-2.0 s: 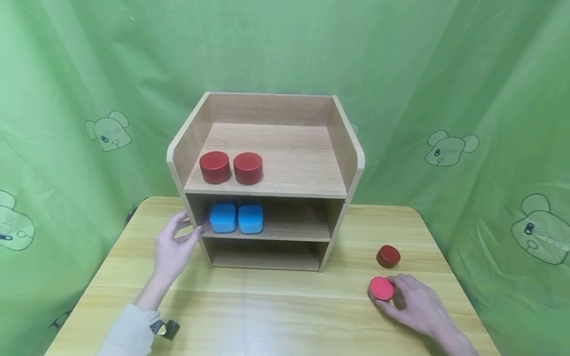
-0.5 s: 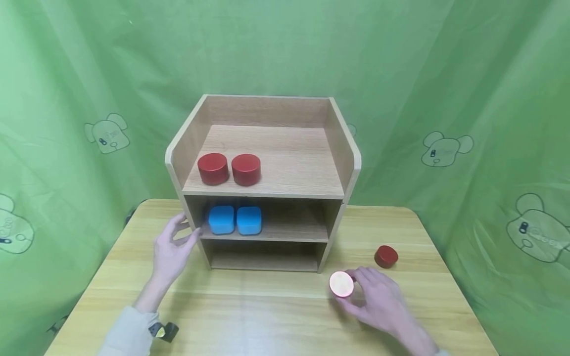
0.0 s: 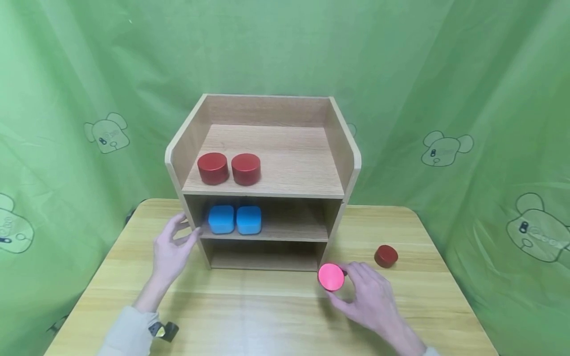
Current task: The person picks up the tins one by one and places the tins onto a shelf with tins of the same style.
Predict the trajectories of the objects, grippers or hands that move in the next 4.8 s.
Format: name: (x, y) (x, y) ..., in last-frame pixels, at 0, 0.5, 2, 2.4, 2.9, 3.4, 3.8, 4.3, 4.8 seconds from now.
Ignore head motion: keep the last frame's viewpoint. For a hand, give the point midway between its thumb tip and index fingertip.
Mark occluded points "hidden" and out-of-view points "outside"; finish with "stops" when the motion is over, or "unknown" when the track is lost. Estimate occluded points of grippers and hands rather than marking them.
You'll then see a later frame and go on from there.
round red tin: (331, 278) (320, 267) (293, 233) (292, 218) (287, 196) (283, 181) (282, 175) (279, 173) (278, 171)
right hand: (346, 278) (334, 266) (309, 233) (306, 218) (303, 198) (300, 183) (298, 175) stops

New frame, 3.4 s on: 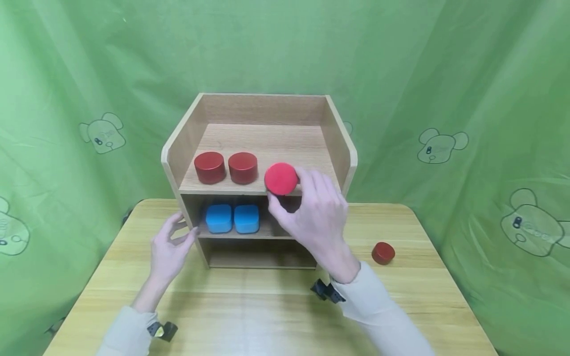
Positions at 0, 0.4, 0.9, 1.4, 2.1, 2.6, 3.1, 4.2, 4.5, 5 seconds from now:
round red tin: (281, 180) (279, 174) (276, 172) stops
right hand: (297, 181) (295, 174) (293, 174) (293, 172) (291, 166) (293, 175) (306, 198) (364, 238) (377, 238) (385, 240)

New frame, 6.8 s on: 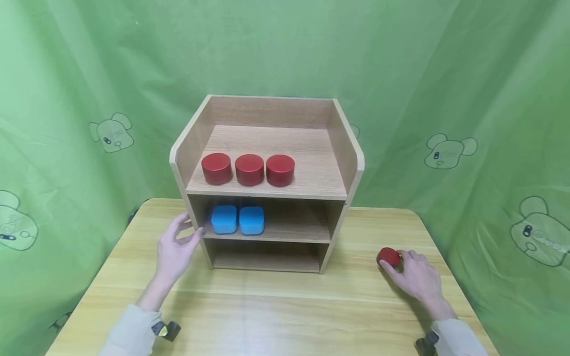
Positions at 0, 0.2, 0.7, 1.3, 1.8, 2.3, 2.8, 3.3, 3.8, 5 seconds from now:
round red tin: (388, 259) (388, 259) (388, 258) (383, 259) (374, 261) (365, 260) (360, 261) (355, 261) (351, 260) (334, 245)
right hand: (401, 256) (401, 256) (401, 257) (394, 255) (387, 258) (379, 259) (373, 261) (369, 262) (365, 261) (348, 242)

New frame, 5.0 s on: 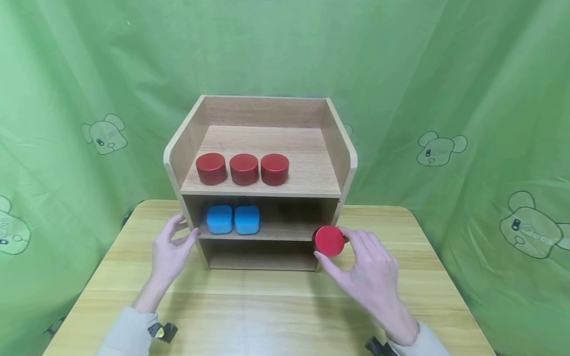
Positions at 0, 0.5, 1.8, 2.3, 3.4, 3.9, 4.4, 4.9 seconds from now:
round red tin: (328, 241) (321, 229) (311, 195) (308, 189) (307, 183) (305, 177) (304, 174) (305, 172)
right hand: (342, 239) (334, 227) (324, 194) (322, 188) (322, 180) (321, 177) (320, 173) (321, 171)

